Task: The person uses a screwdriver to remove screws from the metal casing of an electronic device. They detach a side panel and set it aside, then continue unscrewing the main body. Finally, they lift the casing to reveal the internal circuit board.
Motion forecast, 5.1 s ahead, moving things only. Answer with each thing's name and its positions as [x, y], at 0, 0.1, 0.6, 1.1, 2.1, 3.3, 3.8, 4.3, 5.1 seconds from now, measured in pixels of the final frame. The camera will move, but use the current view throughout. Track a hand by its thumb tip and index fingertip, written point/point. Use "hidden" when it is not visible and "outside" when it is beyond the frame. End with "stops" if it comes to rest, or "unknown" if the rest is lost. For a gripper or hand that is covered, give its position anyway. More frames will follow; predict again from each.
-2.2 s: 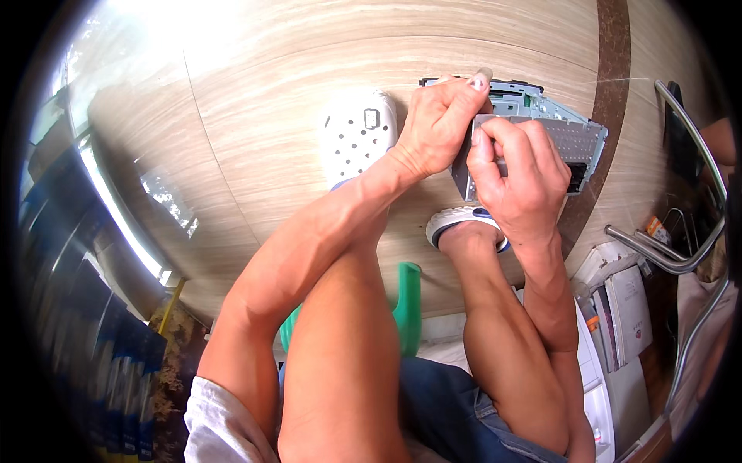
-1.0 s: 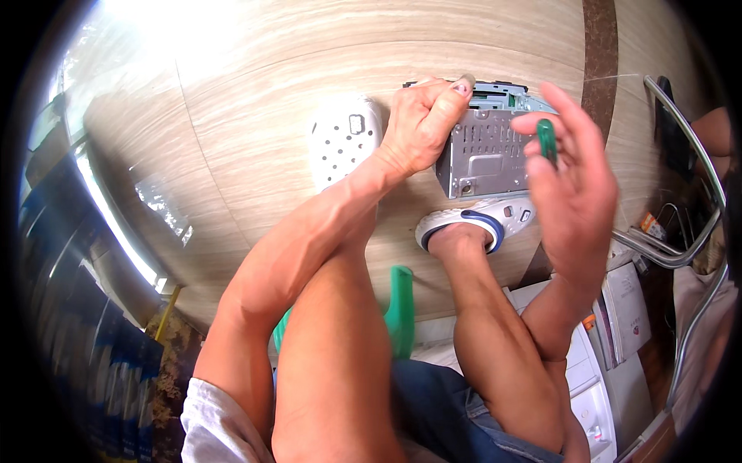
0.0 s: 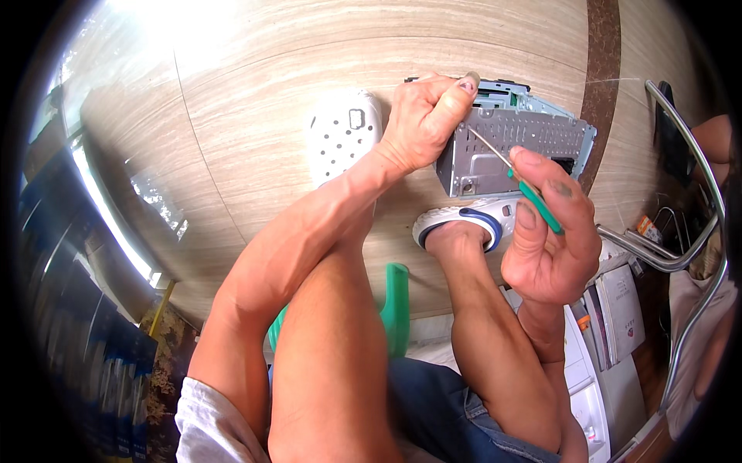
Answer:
green-handled screwdriver: [516, 179] [515, 179] [510, 177] [505, 174] [496, 159] [499, 166] [448, 169] [450, 163] [456, 177]
right hand: [523, 202]/[548, 169] [522, 201]/[545, 168] [518, 195]/[537, 165] [504, 183]/[527, 171] [493, 174]/[514, 132] [467, 156]/[494, 127] [428, 174]/[446, 125] [429, 167]/[436, 117] [426, 157]/[442, 122]

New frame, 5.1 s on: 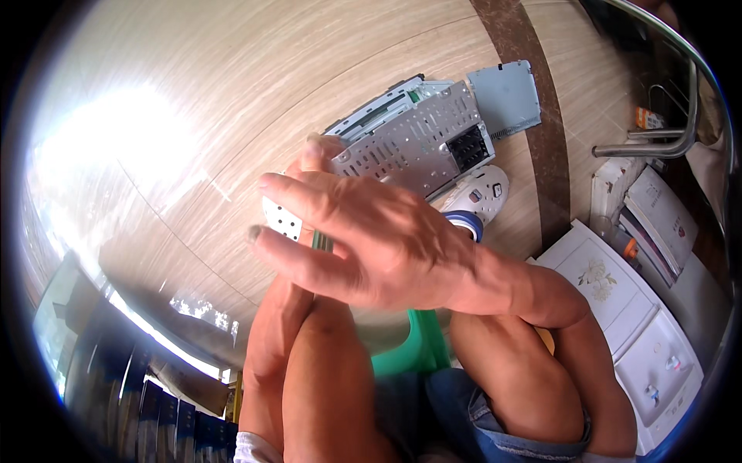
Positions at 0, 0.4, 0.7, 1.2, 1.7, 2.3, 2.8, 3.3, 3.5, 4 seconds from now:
green-handled screwdriver: [321, 238] [317, 237] [331, 227] [365, 218] [364, 203] [363, 200] [362, 202] [326, 196] [345, 212] hidden
right hand: [300, 232]/[270, 218] [304, 233]/[271, 220] [322, 214]/[291, 207] [357, 229]/[363, 188] [360, 205]/[366, 191] [360, 201]/[364, 192] [364, 201]/[360, 202] [327, 195]/[313, 174] [327, 200]/[304, 178] [350, 196]/[319, 200]

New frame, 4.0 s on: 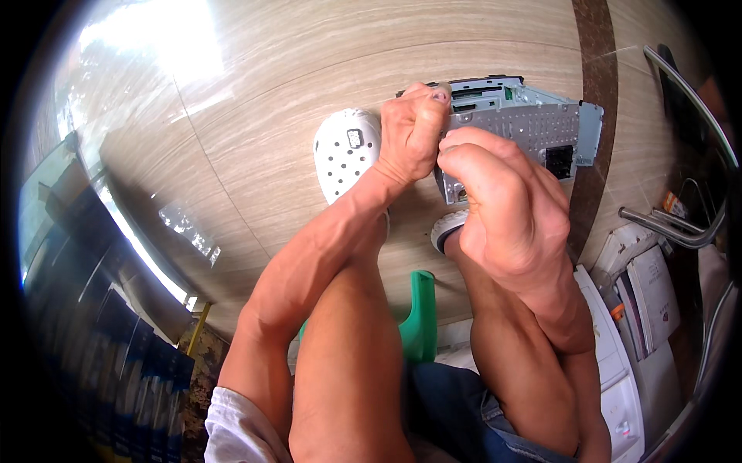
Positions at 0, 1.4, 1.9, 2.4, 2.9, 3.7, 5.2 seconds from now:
metal car stereo unit: [508, 130] [543, 158] [527, 132] [505, 69] [491, 91] [546, 94] [546, 94]
green-handled screwdriver: hidden [569, 221] [565, 224] [559, 228] [563, 226] [544, 214] [544, 215]
left hand: [437, 93]/[441, 119] [480, 207]/[467, 180] [467, 172]/[457, 159] [464, 128]/[463, 125] [450, 146]/[457, 143] [500, 428]/[512, 401] [539, 458]/[542, 415]
right hand: [468, 157]/[460, 146] [586, 218]/[589, 207] [572, 216]/[578, 206] [563, 218]/[567, 203] [557, 220]/[565, 208] [541, 213]/[553, 205] [540, 213]/[555, 207]

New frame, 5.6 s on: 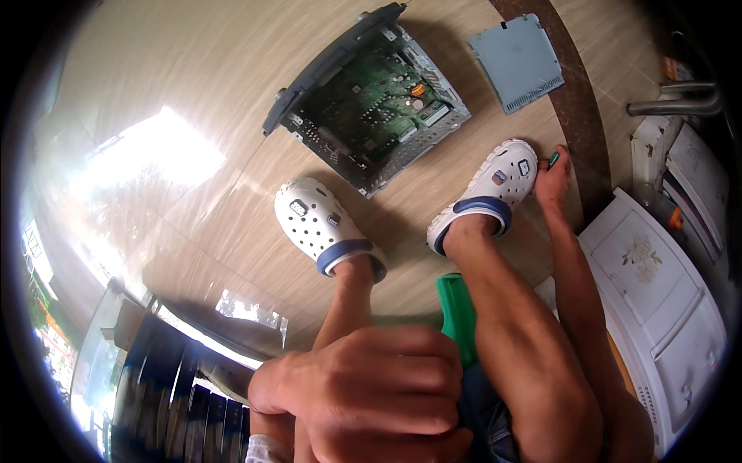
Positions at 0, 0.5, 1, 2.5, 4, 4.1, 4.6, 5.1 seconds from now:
metal car stereo unit: [369, 102] [369, 102] [369, 102] [407, 170] [411, 207] [406, 206] [375, 187] [356, 177]
left hand: outside/[457, 445] [466, 460]/[478, 457] [465, 398]/[452, 363] [352, 250]/[369, 203] [360, 253]/[376, 206] [359, 253]/[374, 204] [351, 234]/[361, 199] [346, 238]/[359, 207]
right hand: [544, 159]/[558, 144] [545, 157]/[559, 142] [545, 156]/[559, 141] [528, 80]/[476, 75] [573, 112]/[537, 102] [566, 108]/[527, 99] [552, 95]/[499, 68] [540, 85]/[497, 72]

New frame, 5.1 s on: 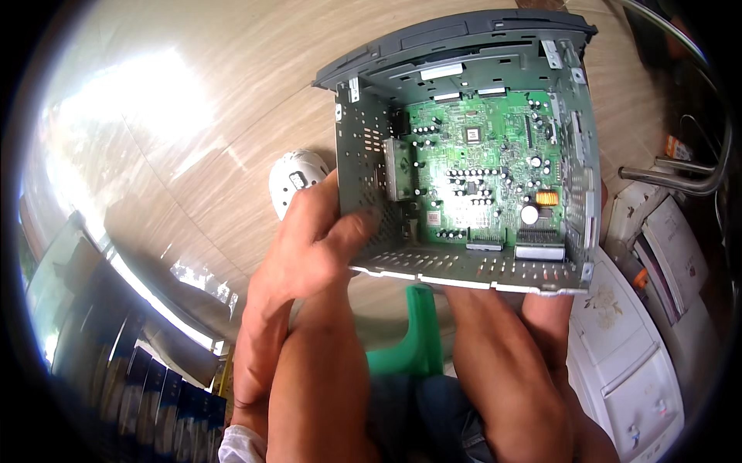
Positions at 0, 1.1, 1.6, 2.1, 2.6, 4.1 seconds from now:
metal car stereo unit: [466, 156] [434, 198] [423, 215] [395, 191] [414, 192] [422, 188]
left hand: [362, 221]/[379, 194] [351, 276]/[382, 242] [317, 270]/[345, 248] [284, 164]/[297, 168] [314, 129]/[350, 134] [296, 128]/[349, 128]
right hand: [568, 134]/[540, 111] [520, 180]/[518, 140] [483, 234]/[487, 197] [485, 243]/[456, 108] [500, 159]/[457, 146] [541, 146]/[475, 131]

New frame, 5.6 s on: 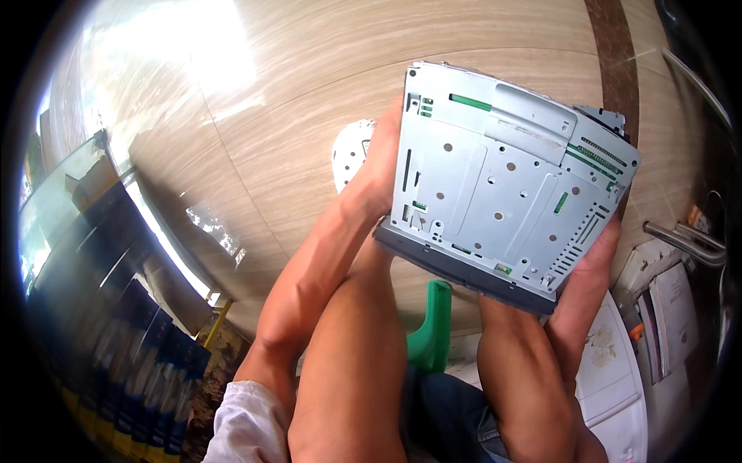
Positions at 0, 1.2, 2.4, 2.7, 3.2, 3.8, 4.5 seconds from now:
metal car stereo unit: [504, 185] [513, 169] [487, 176] [471, 175] [475, 177] [482, 185] [521, 97]
left hand: [412, 96]/[442, 108] [423, 67]/[474, 94] [396, 93]/[432, 115] [389, 95]/[425, 112] [386, 93]/[423, 110] [388, 92]/[427, 107] [429, 53]/[482, 80]
right hand: [616, 194]/[575, 153] [605, 191]/[587, 157] [582, 144]/[548, 131] [575, 140]/[540, 131] [584, 146]/[549, 128] [599, 177]/[561, 142] [525, 195]/[526, 181]

